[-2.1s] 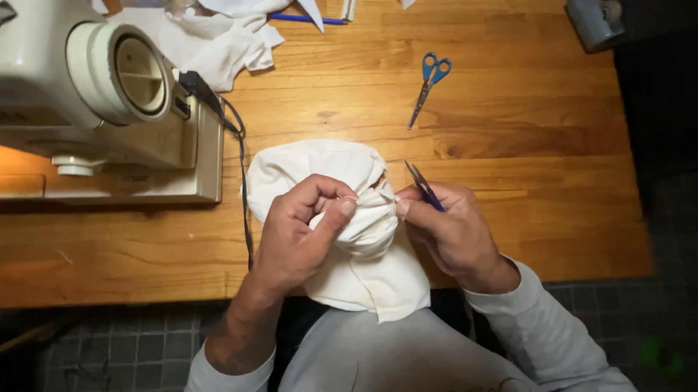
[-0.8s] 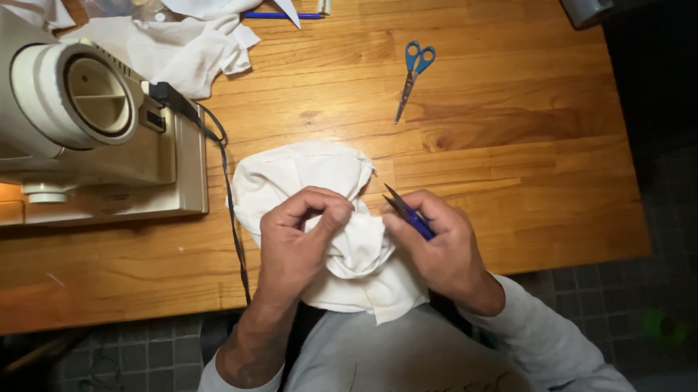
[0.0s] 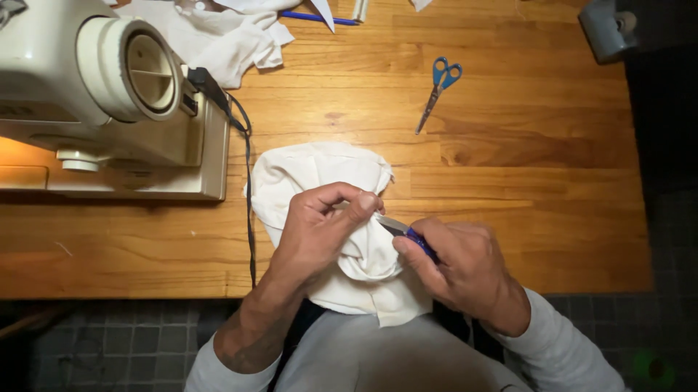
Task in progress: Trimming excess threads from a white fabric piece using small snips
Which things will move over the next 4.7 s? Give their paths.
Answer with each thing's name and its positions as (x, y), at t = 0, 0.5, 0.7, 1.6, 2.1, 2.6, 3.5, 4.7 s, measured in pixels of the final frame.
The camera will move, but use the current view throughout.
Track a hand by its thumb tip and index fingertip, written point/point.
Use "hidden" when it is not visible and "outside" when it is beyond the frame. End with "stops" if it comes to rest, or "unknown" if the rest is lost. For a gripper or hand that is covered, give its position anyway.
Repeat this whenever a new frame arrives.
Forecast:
white sewn fabric piece: (340, 226) (340, 224) (342, 223) (345, 223) (353, 228) (345, 210) (342, 218) (351, 217)
purple thread snips: (408, 235) (413, 228) (410, 222) (418, 218) (443, 250) (442, 259) (444, 262) (472, 232)
left hand: (378, 198)/(379, 203) (373, 185)/(375, 188) (377, 185)/(376, 189) (382, 182)/(382, 185) (345, 154)/(353, 140) (417, 279)/(409, 260) (386, 264)/(386, 248) (385, 262)/(378, 240)
right hand: (403, 244)/(413, 244) (404, 232)/(410, 235) (403, 226)/(412, 231) (409, 217)/(413, 227) (421, 264)/(409, 244) (415, 263)/(429, 281) (405, 246)/(416, 239) (441, 219)/(439, 211)

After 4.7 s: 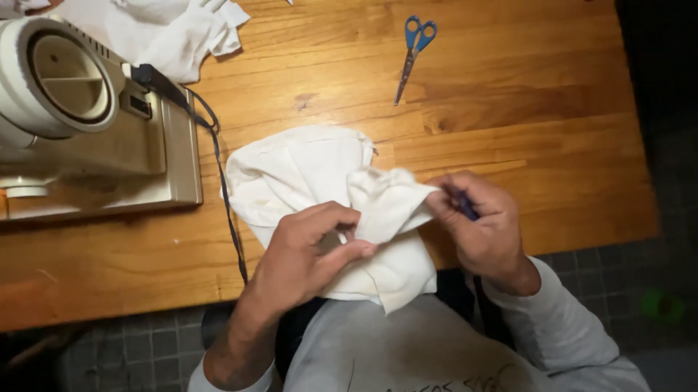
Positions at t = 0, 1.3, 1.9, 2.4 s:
white sewn fabric piece: (333, 201) (366, 199) (402, 191) (403, 183)
purple thread snips: (461, 201) (494, 185) (564, 160) (375, 275)
left hand: (373, 245)/(364, 222) (339, 204)/(343, 196) (327, 207)/(315, 166) (320, 238)/(329, 224)
right hand: (428, 192)/(425, 184) (466, 187)/(467, 183) (554, 163)/(525, 157) (378, 317)/(395, 268)

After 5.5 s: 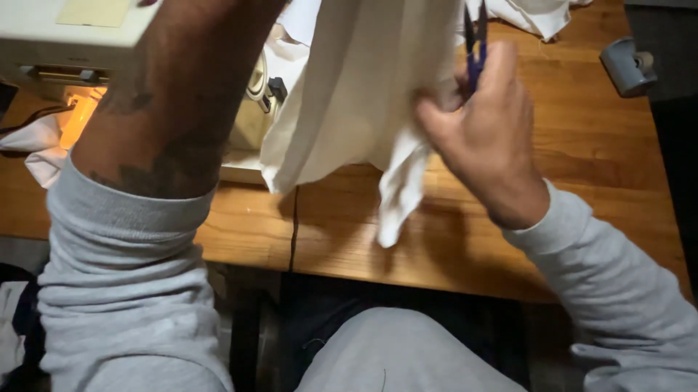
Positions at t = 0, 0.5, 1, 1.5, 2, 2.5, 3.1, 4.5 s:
white sewn fabric piece: (360, 93) (446, 116) (521, 137) (431, 213) (422, 220) (433, 215) (410, 199) (417, 197)
purple thread snips: (474, 49) (515, 138) (545, 205) (569, 258) (526, 164) (544, 139) (533, 155) (520, 257)

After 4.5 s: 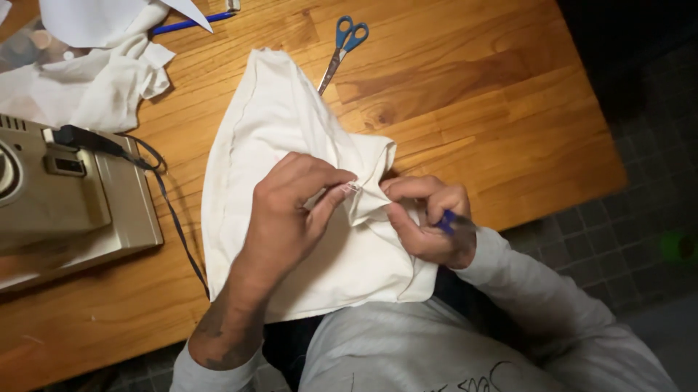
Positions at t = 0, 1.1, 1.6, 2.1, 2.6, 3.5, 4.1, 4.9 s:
white sewn fabric piece: (311, 207) (291, 192) (290, 188) (299, 203) (293, 198) (295, 191) (328, 209) (331, 210)
purple thread snips: (447, 222) (388, 221) (384, 211) (421, 207) (423, 201) (424, 225) (481, 137) (412, 300)
left hand: (350, 184)/(354, 178) (338, 219)/(341, 218) (337, 214)/(344, 215) (309, 177)/(312, 165) (349, 217)/(349, 172) (345, 219)/(351, 221) (331, 311)/(312, 290) (293, 298)/(290, 294)
right hand: (385, 204)/(424, 213) (386, 240)/(390, 212) (387, 230)/(397, 211) (408, 202)/(401, 214) (380, 213)/(373, 215) (372, 230)/(370, 216) (445, 139)/(447, 140) (383, 300)/(390, 262)

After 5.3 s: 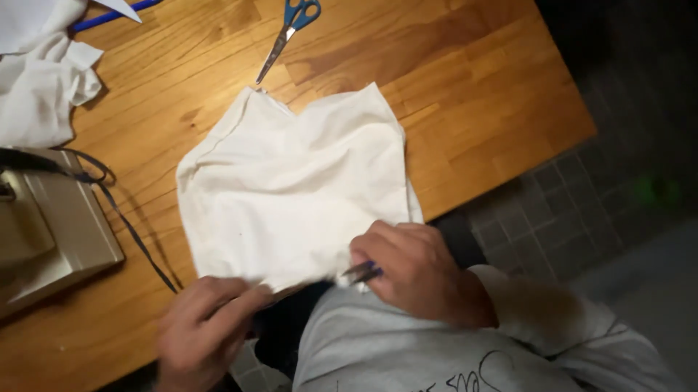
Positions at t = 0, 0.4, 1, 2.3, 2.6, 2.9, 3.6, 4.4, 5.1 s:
white sewn fabric piece: (297, 196) (281, 209) (269, 211) (304, 215) (302, 212) (302, 207) (305, 204) (298, 205) (310, 193)
purple thread snips: (363, 272) (419, 203) (352, 300) (464, 119) (463, 115) (450, 113) (459, 115) (459, 115) (367, 256)
left hand: (250, 305)/(266, 288) (345, 324)/(327, 319) (312, 287)/(311, 274) (279, 356)/(270, 374) (255, 321)/(238, 335) (259, 320)/(251, 332) (308, 329)/(301, 336) (287, 304)/(299, 284) (335, 247)/(331, 257)
right hand: (357, 248)/(361, 259) (385, 204)/(398, 207) (350, 295)/(345, 293) (457, 112)/(455, 103) (456, 111)/(456, 106) (444, 111)/(443, 108) (448, 112)/(443, 111) (443, 110)/(441, 110) (337, 264)/(348, 261)

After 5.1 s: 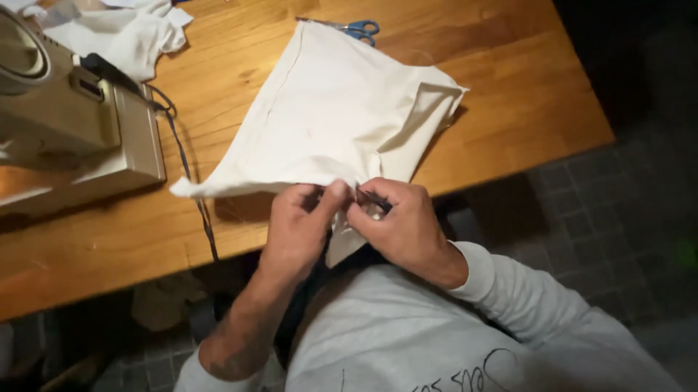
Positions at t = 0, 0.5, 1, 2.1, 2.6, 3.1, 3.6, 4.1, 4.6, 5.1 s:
white sewn fabric piece: (333, 131) (336, 141) (324, 147) (314, 154) (325, 146) (318, 141) (310, 143) (299, 146) (283, 142) (295, 132)
purple thread snips: (373, 200) (395, 220) (395, 216) (363, 226) (441, 151) (389, 167) (336, 183) (417, 120) (381, 140) (367, 89)
left hand: (345, 182)/(340, 195) (317, 238)/(303, 242) (314, 242)/(319, 231) (311, 238)/(301, 262) (256, 253)/(245, 276) (327, 213)/(297, 215) (272, 185)/(272, 196) (211, 196)/(215, 216) (295, 155)/(276, 146) (302, 177)/(285, 184)
right hand: (344, 203)/(355, 202) (361, 213)/(363, 217) (372, 210)/(378, 215) (370, 229)/(365, 213) (427, 156)/(434, 155) (330, 212)/(336, 200) (348, 188)/(329, 174) (422, 124)/(405, 127) (355, 144)/(378, 148) (340, 96)/(362, 104)

